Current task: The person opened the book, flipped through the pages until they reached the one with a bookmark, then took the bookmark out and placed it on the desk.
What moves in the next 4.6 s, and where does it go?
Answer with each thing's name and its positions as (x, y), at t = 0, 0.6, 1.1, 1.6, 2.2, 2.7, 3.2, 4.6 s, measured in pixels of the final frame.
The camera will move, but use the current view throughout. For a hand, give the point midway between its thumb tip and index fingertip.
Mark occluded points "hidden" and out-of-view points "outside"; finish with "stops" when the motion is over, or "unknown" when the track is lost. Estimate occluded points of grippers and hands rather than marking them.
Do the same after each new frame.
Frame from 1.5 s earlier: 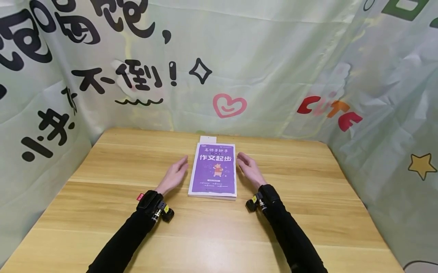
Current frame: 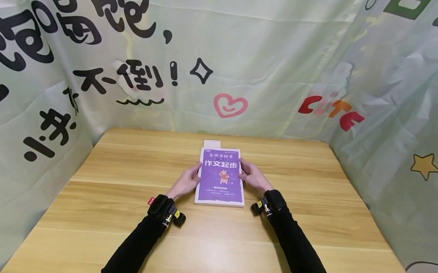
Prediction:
purple paperback book: (220, 177) (227, 185) (231, 194) stops
left hand: (204, 171) (210, 179) (213, 188) (214, 189) (214, 189) (216, 194) (225, 207) (227, 214)
right hand: (243, 167) (250, 176) (255, 183) (255, 184) (256, 184) (256, 187) (252, 198) (246, 219)

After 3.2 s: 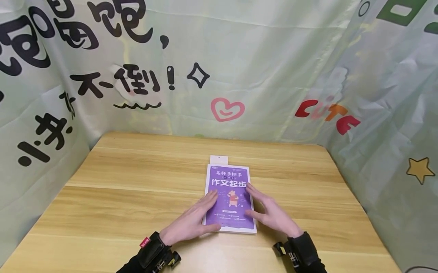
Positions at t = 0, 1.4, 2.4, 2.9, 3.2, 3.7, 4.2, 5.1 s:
purple paperback book: (229, 198) (229, 198) (230, 197) (229, 196) (228, 196) (227, 197) (227, 198) (216, 196)
left hand: (222, 211) (224, 218) (225, 218) (230, 218) (232, 218) (229, 214) (216, 206) (187, 201)
right hand: (249, 202) (243, 224) (252, 221) (254, 203) (248, 199) (234, 194) (220, 193) (209, 207)

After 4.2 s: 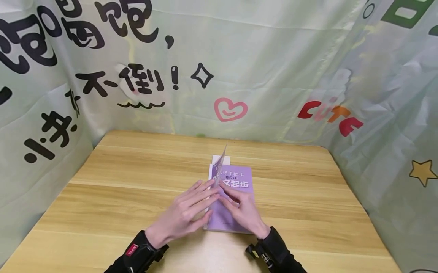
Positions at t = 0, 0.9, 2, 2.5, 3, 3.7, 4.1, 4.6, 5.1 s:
purple paperback book: (230, 197) (218, 195) (211, 195) stops
left hand: (219, 206) (190, 200) (215, 213) (220, 221) (222, 221) unknown
right hand: (223, 192) (211, 207) (235, 215) (236, 222) (235, 222) (239, 222) (246, 222) (251, 215) (249, 208)

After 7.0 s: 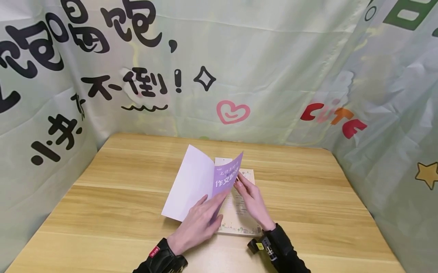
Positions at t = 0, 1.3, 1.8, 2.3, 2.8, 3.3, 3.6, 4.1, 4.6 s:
left hand: (228, 205) (196, 181) (191, 184) (196, 191) (209, 201) (215, 211) (216, 213) (220, 221) (220, 222)
right hand: (241, 177) (219, 190) (214, 199) (211, 207) (217, 210) (224, 209) (228, 210) (228, 224) (230, 225)

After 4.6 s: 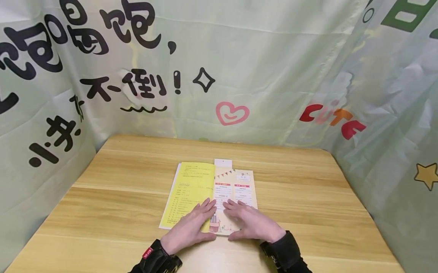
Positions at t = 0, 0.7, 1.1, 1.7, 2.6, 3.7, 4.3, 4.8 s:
right hand: (229, 227) (230, 229) (232, 230) (237, 231) (253, 219) (246, 197) (239, 183) (229, 180)

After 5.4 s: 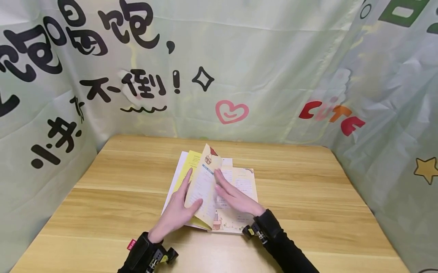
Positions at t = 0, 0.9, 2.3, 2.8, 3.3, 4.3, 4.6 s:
left hand: (200, 186) (188, 189) (213, 211) (216, 215) (220, 217) (224, 223) (224, 224)
right hand: (219, 179) (212, 194) (224, 201) (231, 206) (235, 211) (239, 226) (239, 226)

